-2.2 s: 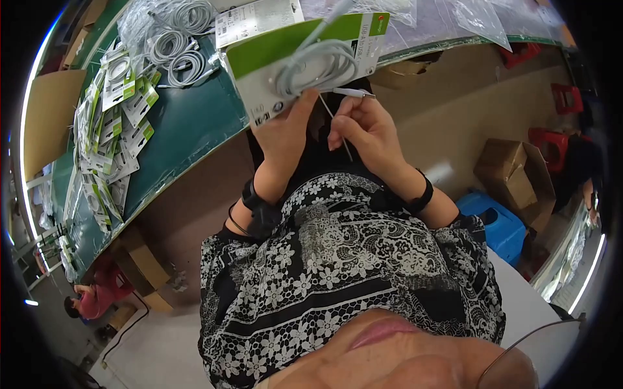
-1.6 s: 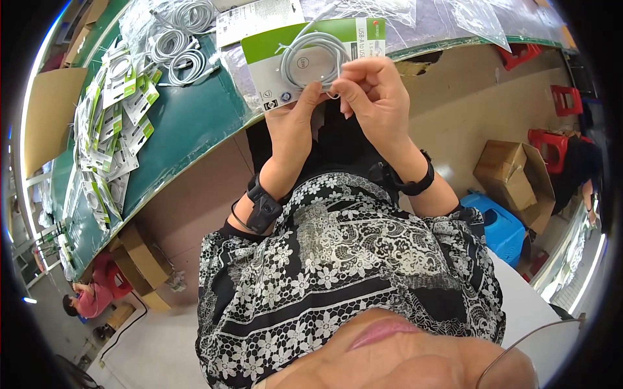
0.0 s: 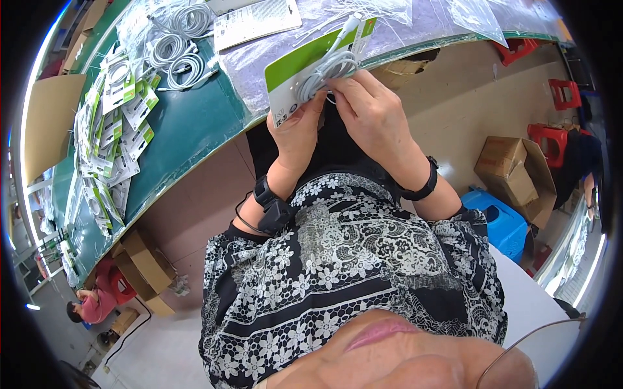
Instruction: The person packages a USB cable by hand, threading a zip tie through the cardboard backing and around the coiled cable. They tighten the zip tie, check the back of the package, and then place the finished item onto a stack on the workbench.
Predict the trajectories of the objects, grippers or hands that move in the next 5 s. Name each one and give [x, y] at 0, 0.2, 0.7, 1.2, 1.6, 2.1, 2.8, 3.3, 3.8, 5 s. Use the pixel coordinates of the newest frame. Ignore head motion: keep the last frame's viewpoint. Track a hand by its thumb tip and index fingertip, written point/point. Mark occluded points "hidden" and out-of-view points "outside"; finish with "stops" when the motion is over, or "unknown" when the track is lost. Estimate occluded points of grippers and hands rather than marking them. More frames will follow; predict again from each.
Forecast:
green and white backing card: [313, 66] [312, 66] [316, 67] [327, 79] [329, 81] [336, 73] [320, 75] [328, 83] [320, 73] [335, 87]
coiled white USB cable: [326, 72] [323, 72] [311, 66] [315, 74] [308, 66] [328, 70] [316, 72] [326, 78] [309, 70] [339, 84]
white zip tie: [330, 98] [331, 97] [323, 97] [315, 106] [305, 95] [318, 95] [318, 96] hidden hidden hidden
left hand: [322, 92]/[312, 82] [321, 91]/[312, 80] [305, 86]/[301, 73] [307, 91]/[305, 78] [296, 85]/[288, 68] [310, 83]/[313, 71] [301, 88]/[306, 79] [321, 105]/[319, 87] [318, 96]/[316, 78] [307, 96]/[317, 104]
right hand: [341, 90]/[333, 79] [341, 89]/[338, 79] [368, 76]/[367, 72] [320, 103]/[319, 76] [319, 106]/[324, 75] [334, 101]/[334, 83] [345, 122]/[345, 108] [349, 108]/[345, 98] [382, 92]/[383, 86] [332, 125]/[328, 110]

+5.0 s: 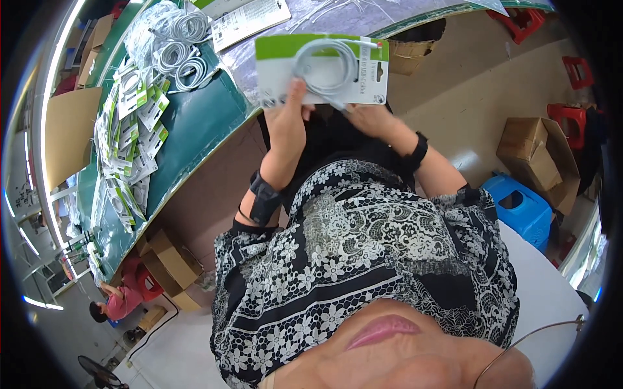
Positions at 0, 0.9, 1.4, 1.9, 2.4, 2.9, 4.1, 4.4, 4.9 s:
green and white backing card: [322, 70] [321, 80] [312, 72] [312, 81] [312, 84] [305, 84] [278, 85] [275, 95] [273, 98]
coiled white USB cable: [326, 67] [324, 85] [327, 69] [329, 74] [328, 76] [323, 75] [285, 83] [278, 94] [276, 99]
left hand: [296, 82]/[308, 89] [298, 85]/[319, 81] [308, 86]/[315, 75] [312, 93]/[311, 74] [307, 91]/[309, 75] [301, 95]/[300, 82] [259, 104]/[264, 89] [256, 112]/[260, 97] [251, 115]/[255, 102]
right hand: [327, 108]/[321, 94] [342, 60]/[341, 52] [337, 96]/[331, 79] [346, 93]/[333, 65] [340, 95]/[333, 88] [328, 101]/[313, 87] [328, 10]/[332, 9] [328, 34]/[328, 31] [340, 14]/[340, 10]

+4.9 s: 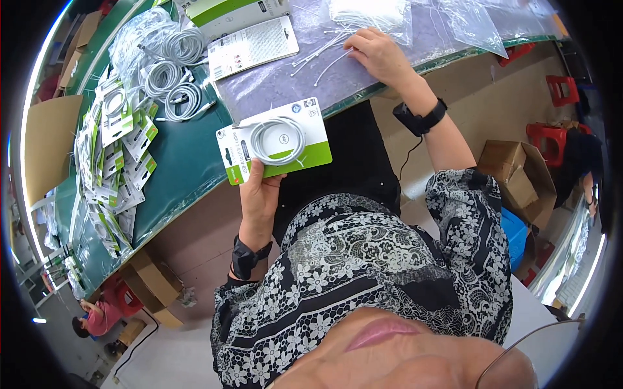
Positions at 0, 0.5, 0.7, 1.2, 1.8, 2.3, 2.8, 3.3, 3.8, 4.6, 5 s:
green and white backing card: [274, 140] [272, 125] [269, 112] [303, 80] [310, 84] [305, 99] [299, 98] [328, 130] [353, 154] [386, 188] [353, 168]
coiled white USB cable: [277, 141] [276, 122] [282, 103] [285, 80] [301, 83] [311, 96] [313, 90] [346, 126] [386, 169] [380, 183] [377, 188]
white zip tie: hidden hidden hidden hidden hidden hidden hidden [316, 79] [366, 80] [425, 177] [364, 85]
white zip tie: [333, 64] [350, 68] [349, 89] [307, 115] [316, 102] [307, 127] [317, 142] [297, 102] [329, 101] [353, 156] [348, 154]
left hand: [252, 158]/[254, 141] [252, 146]/[253, 130] [261, 128]/[257, 112] [256, 103]/[276, 96] [269, 109]/[292, 98] [281, 119]/[301, 106] [287, 119]/[294, 102] [318, 143]/[307, 128] [337, 154]/[330, 134] [352, 177]/[357, 170] [342, 165]/[339, 147]
right hand: [351, 52]/[351, 47] [346, 58]/[339, 52] [344, 63]/[340, 56] [320, 114]/[318, 106] [316, 116]/[316, 105] [328, 117]/[326, 104] [330, 135]/[325, 130] [330, 137]/[330, 136] [331, 142]/[333, 128] [359, 115]/[318, 117] [375, 155]/[381, 128]

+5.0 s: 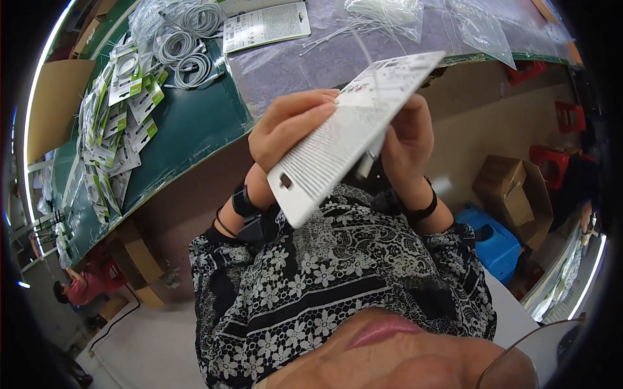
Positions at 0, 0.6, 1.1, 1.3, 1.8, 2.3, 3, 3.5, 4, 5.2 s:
green and white backing card: [349, 132] [324, 113] [312, 97] [318, 86] [327, 86] [324, 89] [319, 87] [328, 88] [300, 91] [306, 60]
coiled white USB cable: [371, 156] [352, 99] [343, 93] [337, 88] [339, 82] [338, 84] [334, 81] [342, 86] [320, 90] [318, 79]
white zip tie: [365, 53] [323, 54] [328, 54] [317, 61] [324, 60] [324, 64] [318, 61] hidden hidden hidden
white zip tie: [345, 117] [340, 120] [337, 121] [332, 121] [337, 104] [335, 103] [333, 102] [338, 108] [313, 112] hidden
left hand: [338, 130]/[336, 108] [317, 116]/[309, 99] [319, 121]/[314, 105] [308, 111]/[311, 94] [312, 105]/[321, 90] [289, 99]/[322, 92] [294, 101]/[317, 93] [296, 100]/[323, 106] [276, 100]/[297, 100] [310, 101]/[313, 91]
right hand: [371, 125]/[379, 99] [349, 115]/[348, 103] [367, 106]/[372, 94] [383, 83]/[385, 69] [345, 102]/[345, 82] [343, 105]/[343, 82] [338, 102]/[331, 90] [338, 100]/[333, 88] [372, 79]/[373, 69] [338, 81]/[349, 78]

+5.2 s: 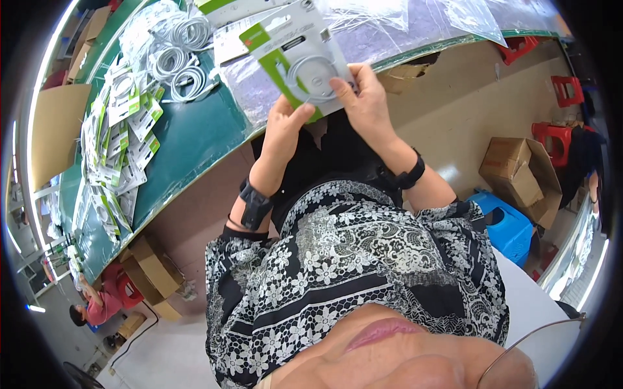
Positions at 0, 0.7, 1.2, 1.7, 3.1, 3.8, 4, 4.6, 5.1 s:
green and white backing card: [300, 61] [256, 99] [275, 88] [274, 80] [290, 61] [386, 146] [391, 154] [398, 151] [298, 59]
coiled white USB cable: [313, 79] [265, 110] [284, 101] [271, 69] [300, 67] hidden hidden hidden [327, 78]
white zip tie: hidden hidden hidden hidden hidden [385, 52] [411, 71] [393, 61] [369, 52]
white zip tie: hidden hidden hidden hidden hidden [300, 120] [320, 144] [317, 121] [299, 103]
white zip tie: hidden [317, 40] [335, 48] [312, 84] [338, 112] hidden hidden hidden [344, 104]
left hand: [308, 101]/[310, 91] [273, 123]/[265, 109] [290, 117]/[278, 97] [258, 87]/[279, 82] [308, 85]/[306, 68] [339, 118]/[339, 98] [343, 123]/[348, 108] [339, 127]/[340, 111] [329, 100]/[315, 88]
right hand: [332, 78]/[343, 74] [304, 70]/[299, 52] [348, 51]/[349, 42] [341, 85]/[343, 83] [359, 91]/[358, 78] [349, 100]/[353, 90] [355, 97]/[357, 93] [400, 132]/[385, 99] [360, 104]/[357, 98]

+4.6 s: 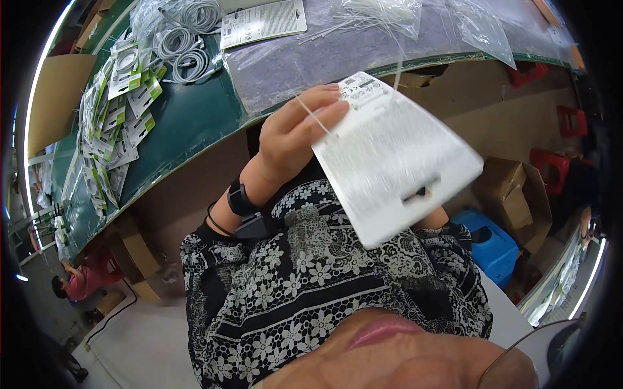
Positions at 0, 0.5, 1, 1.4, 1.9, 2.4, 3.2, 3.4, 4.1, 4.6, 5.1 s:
green and white backing card: [391, 158] [303, 52] [350, 75] [299, 62] [310, 67] [316, 68] [318, 64] [312, 68] [325, 77] [346, 96] [351, 110]
coiled white USB cable: hidden [330, 75] [346, 89] [317, 78] [321, 80] [325, 82] [317, 73] [313, 77] [328, 90] [343, 112] [347, 122]
white zip tie: [399, 66] [376, 53] [356, 43] hidden hidden hidden hidden hidden hidden hidden hidden
white zip tie: [313, 116] [298, 96] [285, 79] hidden hidden hidden hidden hidden hidden hidden hidden
white zip tie: hidden [343, 102] [343, 110] [333, 107] [332, 110] [335, 108] [320, 101] hidden hidden hidden hidden
left hand: [335, 125]/[338, 109] [329, 97]/[316, 83] [333, 108]/[324, 89] [321, 107]/[309, 78] [321, 110]/[315, 81] [321, 105]/[318, 81] [302, 76]/[308, 68] [302, 80]/[308, 70] [317, 91]/[321, 88] [330, 105]/[322, 98] [337, 112]/[328, 101]
right hand: [396, 138]/[386, 104] [359, 105]/[357, 98] [354, 106]/[351, 98] [367, 84]/[370, 77] [350, 93]/[343, 77] [344, 102]/[339, 92] [333, 106]/[329, 97] [339, 94]/[336, 83] [349, 81]/[358, 56] [339, 94]/[339, 86] [345, 105]/[329, 102]

